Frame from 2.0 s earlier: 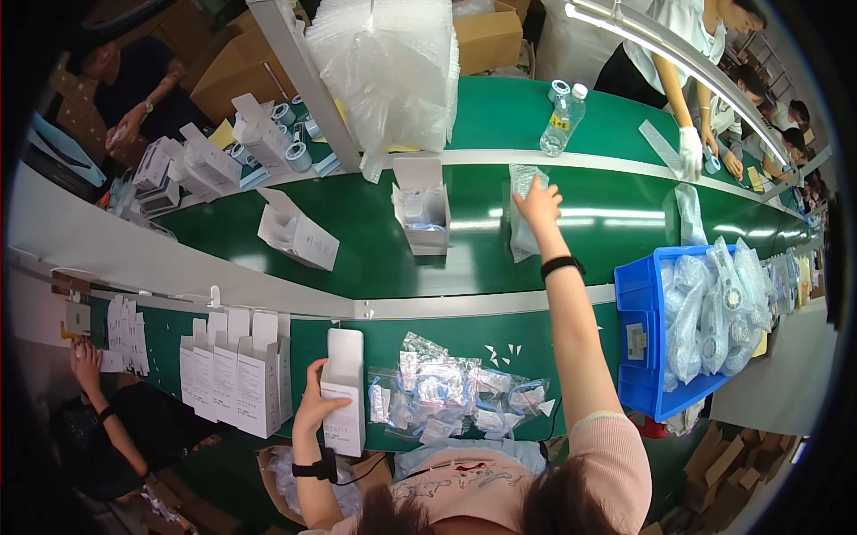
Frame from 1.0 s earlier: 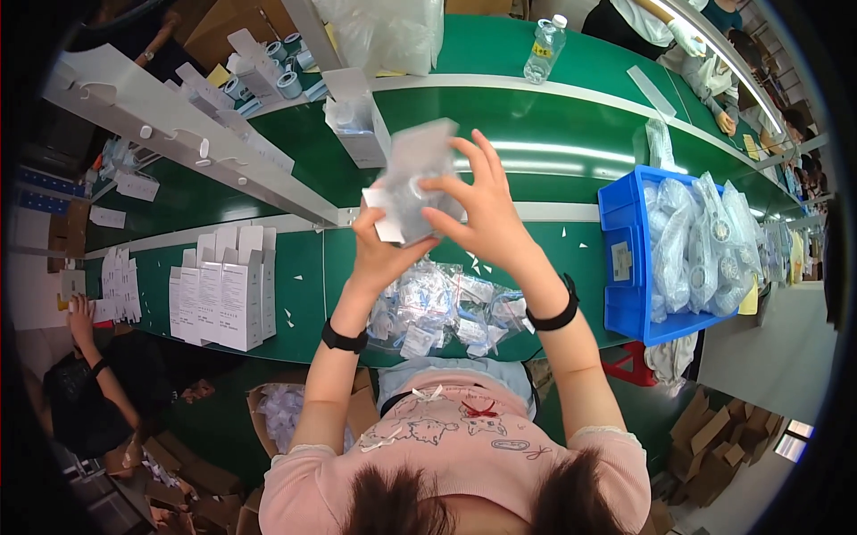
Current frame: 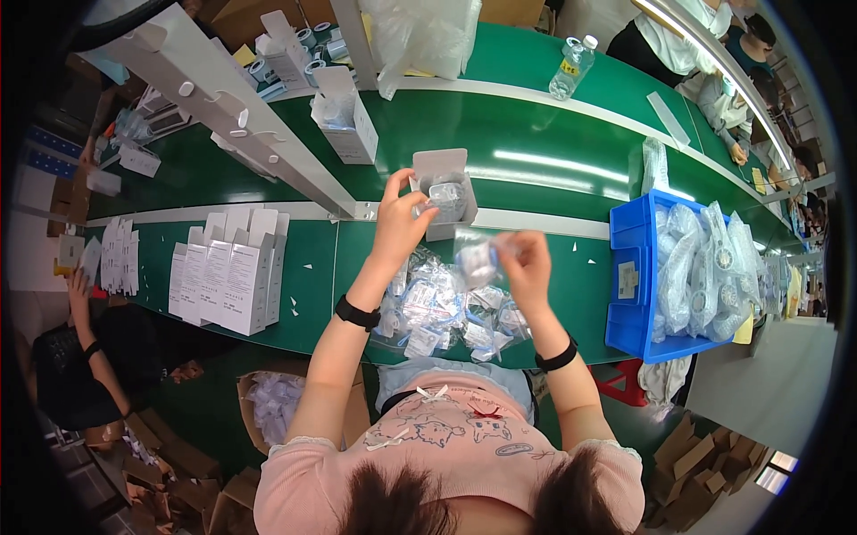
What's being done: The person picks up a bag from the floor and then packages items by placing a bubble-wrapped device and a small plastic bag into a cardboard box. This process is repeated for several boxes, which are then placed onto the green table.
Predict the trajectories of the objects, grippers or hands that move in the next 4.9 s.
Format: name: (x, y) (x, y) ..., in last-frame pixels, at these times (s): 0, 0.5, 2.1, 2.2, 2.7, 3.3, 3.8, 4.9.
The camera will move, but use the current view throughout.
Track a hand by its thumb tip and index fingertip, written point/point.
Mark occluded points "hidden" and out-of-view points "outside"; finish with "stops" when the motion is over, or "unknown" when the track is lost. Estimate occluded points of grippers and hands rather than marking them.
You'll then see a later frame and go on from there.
white cardboard box: (443, 195) (444, 196) (473, 117) stops
white cardboard box: (246, 284) (246, 284) (369, 295) (368, 290) (478, 241) (447, 183) (448, 197) (413, 116)
bubble-wrapped device: hidden hidden (665, 288) (665, 285) (694, 258) (456, 188) (456, 200) hidden
small plastic accessory bag: (478, 257) (447, 198) (476, 110) stops
small plastic accessory bag: hidden hidden hidden hidden hidden hidden (442, 286) (416, 113)
left hand: (434, 212)/(425, 204) (424, 196)/(419, 198) (367, 306)/(358, 253) (370, 306)/(357, 246) (477, 273)/(466, 216) (463, 213)/(419, 178) (454, 223)/(425, 183) (353, 221)/(330, 199)
right hand: (500, 248)/(505, 244) (448, 238)/(445, 224) (671, 257)/(682, 264) (670, 257)/(682, 263) (711, 257)/(742, 250) (485, 237)/(496, 213) (448, 289)/(451, 284) (459, 235)/(472, 193)

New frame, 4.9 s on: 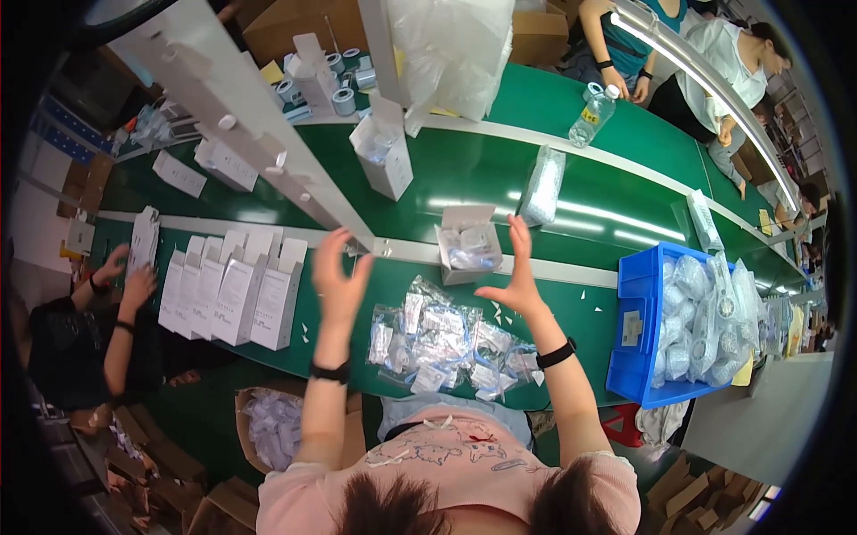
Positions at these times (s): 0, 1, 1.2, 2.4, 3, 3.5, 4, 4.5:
white cardboard box: (276, 301) (346, 338) (373, 322) (408, 239) (413, 239) (409, 239) (476, 185) (455, 154)
white cardboard box: hidden (241, 297) (241, 297) (241, 297) (241, 297) (241, 297) (301, 310) (345, 346)
bubble-wrapped device: (541, 186) (504, 188) (499, 193) (412, 250) hidden hidden hidden hidden
small plastic accessory bag: hidden hidden hidden (440, 324) (413, 244) (413, 250) (483, 192) (486, 165)
left hand: (367, 261)/(347, 237) (351, 339)/(328, 298) (377, 347)/(363, 290) (420, 261)/(388, 231) (401, 235)/(391, 233) (340, 247)/(333, 240) (311, 337)/(293, 293) (347, 343)/(329, 305)
right hand: (471, 281)/(486, 241) (497, 182)/(519, 150) (498, 178)/(517, 154) (456, 330)/(457, 313) (428, 259)/(421, 252) (428, 278)/(444, 220) (451, 218)/(484, 173) (626, 233)/(635, 214)

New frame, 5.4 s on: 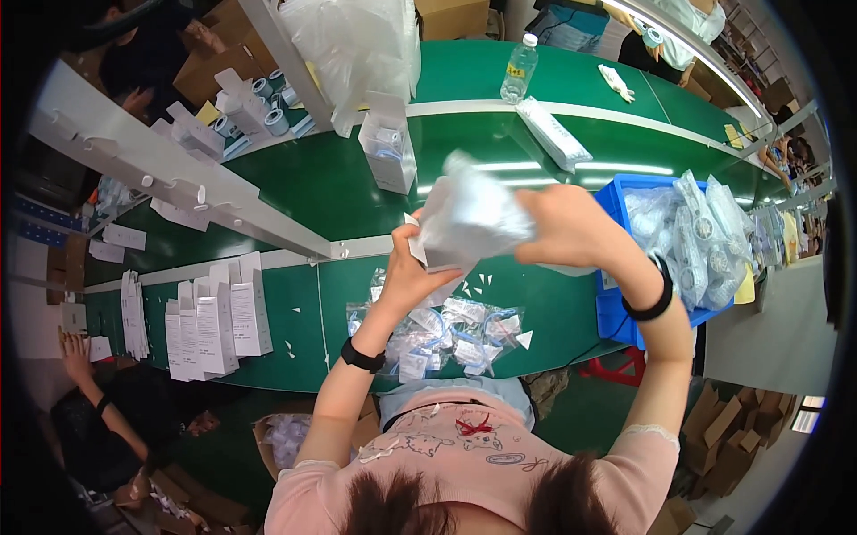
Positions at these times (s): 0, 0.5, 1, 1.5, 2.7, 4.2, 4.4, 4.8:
white cardboard box: (439, 254) (459, 260) (423, 219) (396, 211) (404, 237) (410, 132) stops
white cardboard box: (249, 312) (249, 312) (249, 312) (249, 312) (249, 312) (318, 333) (379, 293) (444, 270)
bubble-wrapped device: (478, 211) (484, 240) (415, 237) (395, 234) hidden hidden hidden hidden
bubble-wrapped device: (552, 134) (552, 134) (524, 140) (510, 144) (519, 264) (519, 261) (521, 259) (506, 210)
small plastic accessory bag: hidden hidden hidden hidden (420, 256) (408, 128) stops
left hand: (459, 275)/(420, 232) (469, 281)/(442, 255) (437, 260)/(394, 241) (420, 261)/(372, 244) (401, 238)/(393, 236) (324, 342)/(297, 304) (380, 329)/(360, 268) (454, 290)/(425, 243)
right hand: (532, 249)/(530, 214) (475, 270)/(469, 258) (490, 133)/(488, 120) (519, 171)/(526, 149) (460, 254)/(455, 245) (497, 256)/(503, 211) (511, 248)/(521, 209) (520, 204)/(558, 180)

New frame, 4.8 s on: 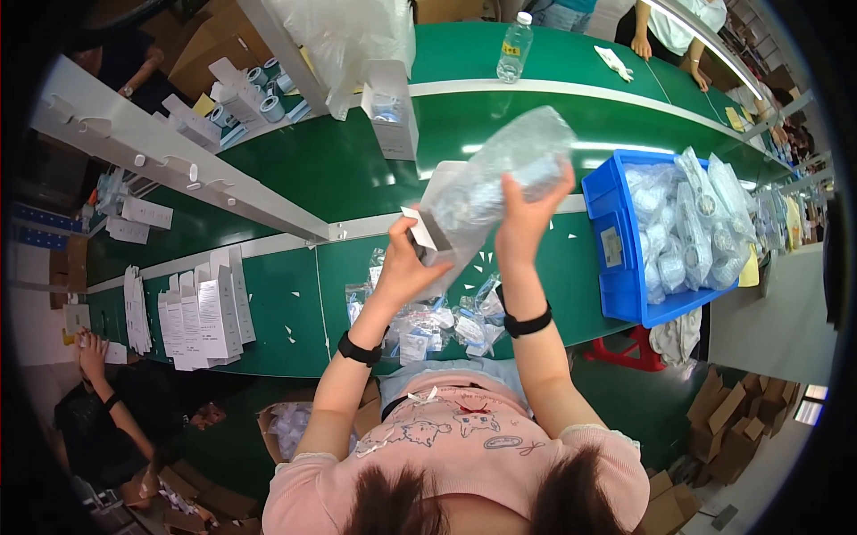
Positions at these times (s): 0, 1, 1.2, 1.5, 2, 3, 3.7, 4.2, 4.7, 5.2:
white cardboard box: (435, 241) (430, 218) (434, 218) (419, 218) (432, 191) (287, 149) stops
white cardboard box: (220, 316) (220, 316) (220, 316) (220, 316) (223, 308) (368, 287) (454, 253) (429, 234) (378, 189) (426, 217)
bubble-wrapped device: (498, 181) (438, 226) hidden hidden hidden hidden hidden hidden hidden hidden
bubble-wrapped device: hidden hidden hidden hidden hidden (686, 223) (504, 158) (448, 182) (384, 203) (439, 235)
small plastic accessory bag: hidden (479, 261) (436, 227) (427, 231) (440, 198) (434, 111) (434, 111) (434, 111) hidden hidden
left hand: (449, 266)/(418, 218) (430, 232)/(419, 220) (424, 218)/(416, 216) (418, 213)/(410, 209) (233, 313)/(204, 291) (371, 311)/(334, 256) (463, 256)/(416, 218) (448, 244)/(403, 217) (416, 222)/(357, 203) (451, 247)/(429, 222)
right hand: (511, 174)/(550, 149) (502, 262)/(505, 259) (469, 240)/(468, 236) (447, 258)/(436, 234) (438, 235)/(454, 184) (679, 222)/(692, 222) (517, 162)/(552, 135) (446, 171)/(459, 135) (431, 267)/(435, 243) (497, 287)/(486, 271)

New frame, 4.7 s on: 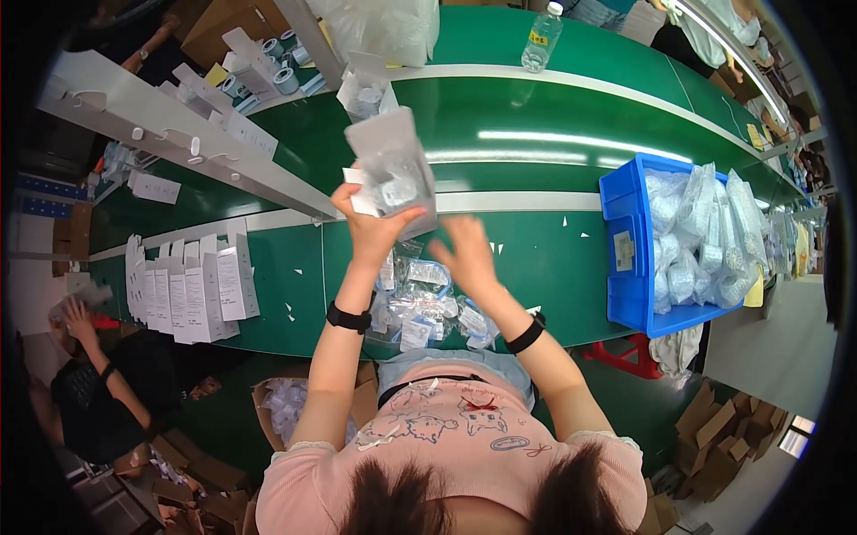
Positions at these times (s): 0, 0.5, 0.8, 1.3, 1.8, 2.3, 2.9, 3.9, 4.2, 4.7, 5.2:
white cardboard box: (391, 177) (439, 210) (441, 214) (409, 221) (482, 111) (530, 90) stops
white cardboard box: (237, 280) (237, 280) (237, 280) (237, 280) (238, 284) (309, 291) (328, 292) (434, 265) (444, 205) (441, 212) (440, 216)
bubble-wrapped device: (395, 187) (450, 225) (451, 219) hidden hidden hidden hidden hidden hidden hidden hidden
bubble-wrapped device: hidden hidden hidden hidden (696, 194) (696, 194) (687, 198) (467, 196) (449, 217) (444, 224) (442, 222)
small plastic accessory bag: hidden (468, 287) (427, 241) (401, 231) (496, 115) (536, 85) (536, 85) (536, 85) (536, 85) hidden hidden
small plastic accessory bag: hidden hidden (496, 313) (496, 313) (496, 313) (496, 313) (496, 313) (496, 313) (496, 313) (494, 291) (525, 226)
left hand: (428, 210)/(367, 186) (461, 237)/(441, 210) (444, 210)/(433, 206) (424, 206)/(414, 197) (264, 299)/(237, 272) (304, 283)/(275, 261) (344, 320)/(309, 259) (461, 276)/(417, 235) (462, 249)/(420, 214) (446, 245)/(419, 208) (439, 231)/(429, 218)
right hand: (439, 255)/(445, 231) (505, 283)/(495, 265) (488, 239)/(467, 230) (461, 258)/(459, 222) (452, 171)/(478, 110) (542, 156)/(548, 127) (687, 214)/(705, 204) (470, 220)/(518, 179) (496, 287)/(508, 259) (515, 274)/(516, 273) (538, 229)/(547, 216)

